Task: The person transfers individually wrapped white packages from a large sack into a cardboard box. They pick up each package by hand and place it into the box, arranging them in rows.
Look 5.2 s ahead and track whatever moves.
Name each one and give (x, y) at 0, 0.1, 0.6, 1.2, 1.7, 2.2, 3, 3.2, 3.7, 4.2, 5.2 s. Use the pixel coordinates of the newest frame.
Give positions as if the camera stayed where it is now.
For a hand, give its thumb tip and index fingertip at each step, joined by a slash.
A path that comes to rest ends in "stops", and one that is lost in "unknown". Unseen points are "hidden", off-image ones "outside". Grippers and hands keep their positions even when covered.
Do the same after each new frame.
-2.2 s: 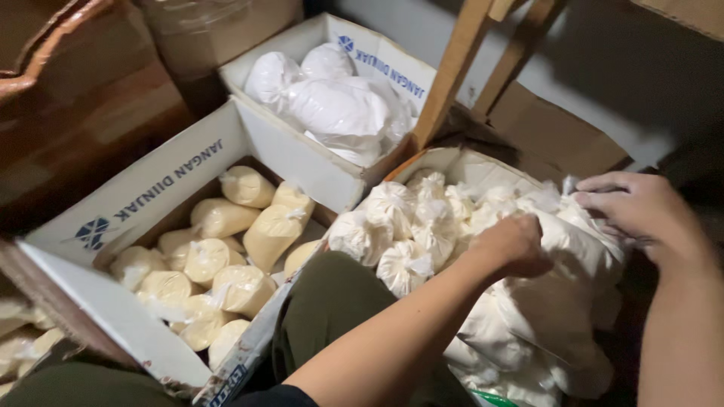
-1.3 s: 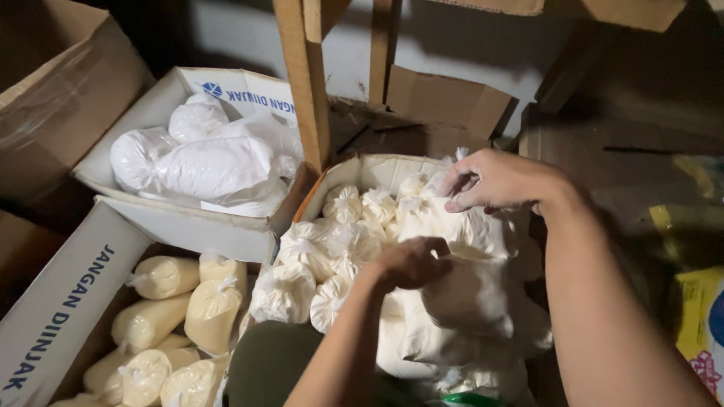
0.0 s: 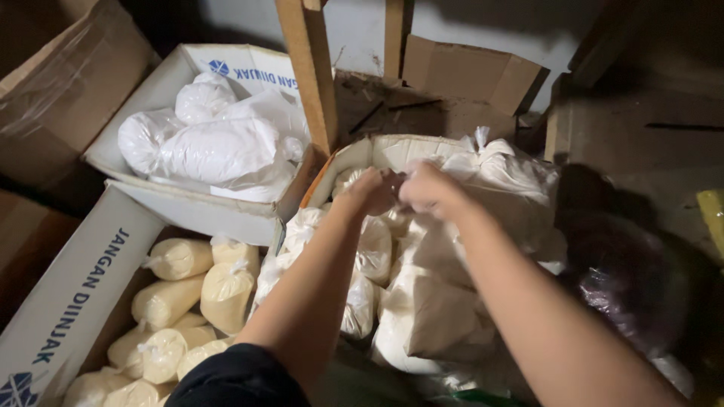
small knotted bag of white powder: (441, 215) (457, 214) (445, 210) (445, 208) (412, 217) (367, 222) (376, 240) (378, 244) (372, 242) (348, 244) (348, 244)
left hand: (392, 199)/(398, 190) (392, 204)/(398, 194) (399, 221)/(400, 202) (408, 190)/(395, 183) (404, 205)/(397, 213) (365, 185)/(360, 194) (359, 218)/(361, 219) (359, 224)/(360, 223) (358, 207)/(368, 207) (428, 185)/(424, 183) (471, 196)/(447, 195)
right hand: (401, 197)/(396, 185) (430, 173)/(422, 156) (463, 227)/(452, 173) (467, 216)/(461, 173) (401, 200)/(397, 177) (377, 193)/(374, 184) (371, 210)/(374, 208) (372, 212)/(377, 210) (373, 211)/(378, 211) (449, 189)/(450, 170) (481, 193)/(516, 168)

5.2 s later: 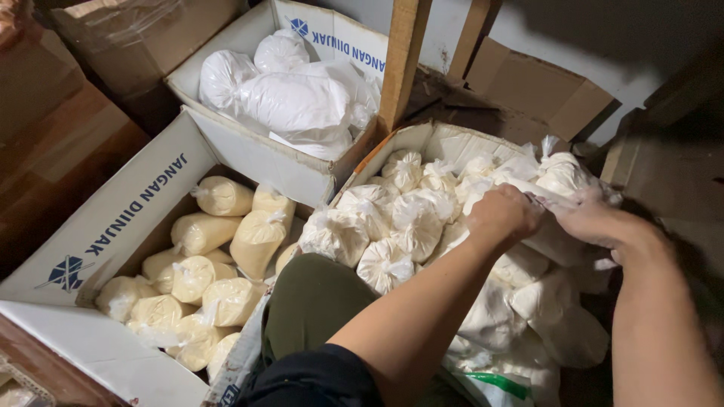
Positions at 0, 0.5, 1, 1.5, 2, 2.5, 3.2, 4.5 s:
small knotted bag of white powder: (552, 226) (502, 179) (421, 160) (396, 179) (394, 186) (400, 185) (396, 184) (383, 176)
left hand: (534, 206)/(505, 199) (495, 147)/(459, 174) (433, 169)/(414, 159) (403, 159)/(393, 161) (390, 157)/(383, 160) (387, 153)/(380, 143) (407, 188)/(399, 159) (475, 178)/(471, 161)
right hand: (545, 205)/(585, 191) (491, 207)/(508, 150) (427, 152)/(439, 129) (404, 156)/(404, 154) (389, 173)/(389, 172) (406, 160)/(400, 155) (403, 157)/(392, 171) (535, 195)/(545, 164)

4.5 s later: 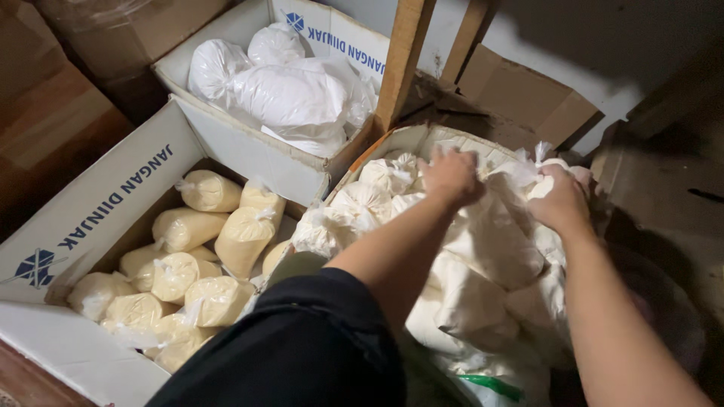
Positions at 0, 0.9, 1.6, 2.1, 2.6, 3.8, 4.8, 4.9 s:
small knotted bag of white powder: (545, 194) (554, 196) (456, 148) (434, 179) (437, 190) (434, 191) (441, 194) (440, 192)
left hand: (474, 183)/(470, 165) (492, 212)/(476, 182) (442, 204)/(443, 201) (434, 198)/(433, 205) (443, 216)/(434, 207) (430, 213)/(430, 213) (447, 229)/(446, 205) (452, 230)/(446, 205)
right hand: (532, 201)/(542, 170) (546, 209)/(562, 175) (447, 144)/(470, 113) (431, 182)/(451, 168) (419, 180)/(425, 176) (422, 187)/(414, 185) (428, 182)/(423, 179) (430, 181)/(426, 179)

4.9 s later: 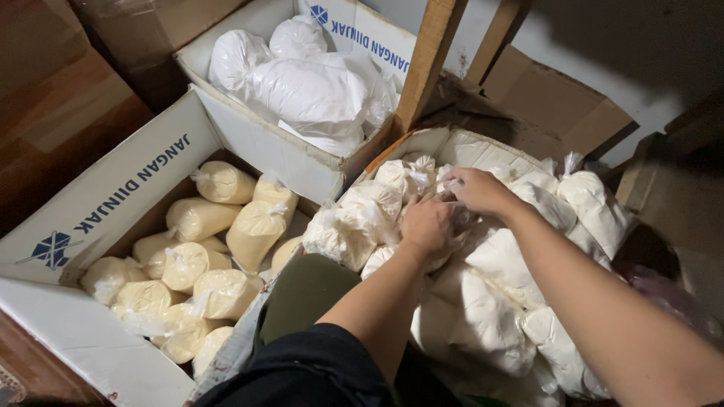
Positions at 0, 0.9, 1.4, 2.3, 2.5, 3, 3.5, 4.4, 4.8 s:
small knotted bag of white powder: (541, 200) (523, 209) (519, 209) (544, 189) (516, 166) (457, 149) (439, 164) (432, 169) (417, 170)
left hand: (469, 237)/(465, 210) (465, 235)/(460, 213) (466, 234)/(459, 211) (467, 236)/(464, 213) (470, 236)/(465, 213) (447, 144)/(436, 128) (436, 172)/(438, 146) (414, 171)/(415, 154) (428, 170)/(411, 148)
right hand: (449, 184)/(445, 181) (508, 211)/(497, 191) (506, 217)/(502, 189) (559, 189)/(559, 170) (527, 167)/(531, 143) (461, 141)/(467, 138) (455, 140)/(448, 144) (429, 162)/(423, 156) (413, 166)/(415, 169)

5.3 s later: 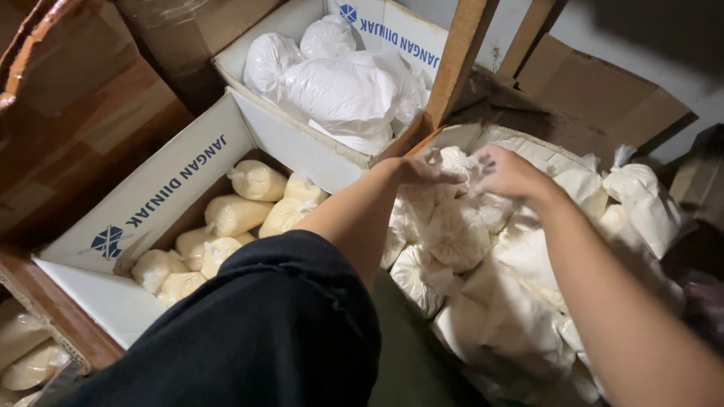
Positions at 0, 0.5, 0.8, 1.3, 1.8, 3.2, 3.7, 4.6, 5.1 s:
small knotted bag of white powder: (492, 209) (492, 209) (492, 209) (492, 209) (502, 204) (507, 193) stops
small knotted bag of white powder: (451, 170) (459, 164) (461, 160) (466, 160) (459, 166) stops
small knotted bag of white powder: (527, 256) (527, 256) (527, 256) (527, 256) (527, 256) (573, 275) (546, 269) (571, 260) (548, 155)
left hand: (458, 181)/(442, 156) (446, 187)/(451, 160) (453, 178)/(462, 169) (452, 184)/(465, 175) (458, 214)/(444, 152) (535, 256)/(522, 235) (524, 311)/(535, 276) (536, 350)/(534, 306) (540, 312)/(534, 284)
right hand: (476, 192)/(473, 160) (473, 231)/(464, 202) (480, 205)/(474, 187) (468, 215)/(464, 196) (501, 208)/(497, 194) (572, 281)/(583, 220) (551, 276)/(582, 208) (563, 241)/(596, 212) (554, 145)/(554, 152)

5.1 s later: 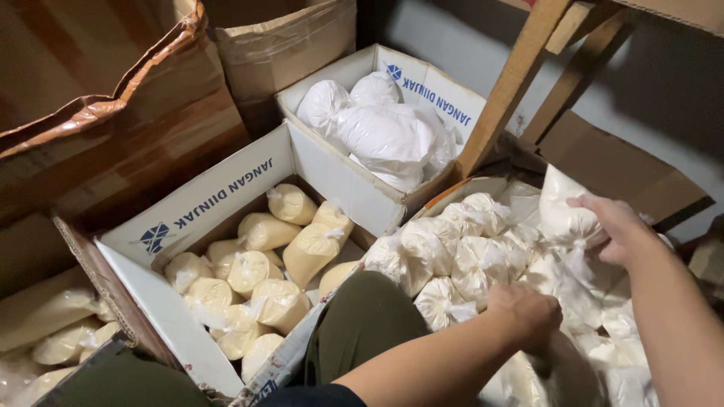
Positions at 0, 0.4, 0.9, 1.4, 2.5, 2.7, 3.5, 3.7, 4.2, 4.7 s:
small knotted bag of white powder: (563, 206) (519, 203) (507, 203) (501, 204) (513, 198) stops
small knotted bag of white powder: hidden hidden hidden hidden (563, 290) (561, 276) (581, 222) (587, 214) (576, 201) (557, 209)
left hand: (548, 351)/(544, 325) (539, 367)/(543, 324) (540, 360)/(539, 336) (548, 369)/(555, 336) (560, 257)/(549, 257) (554, 237)/(545, 246) (546, 184)/(543, 188) (536, 206)/(545, 196) (528, 220)/(546, 200) (517, 196)/(511, 195)
right hand: (570, 202)/(570, 209) (520, 186)/(527, 195) (502, 186)/(503, 196) (497, 183)/(502, 193) (553, 280)/(558, 264) (553, 282)/(569, 246) (578, 224)/(600, 209) (583, 215)/(610, 199) (571, 204)/(607, 184) (557, 203)/(572, 190)

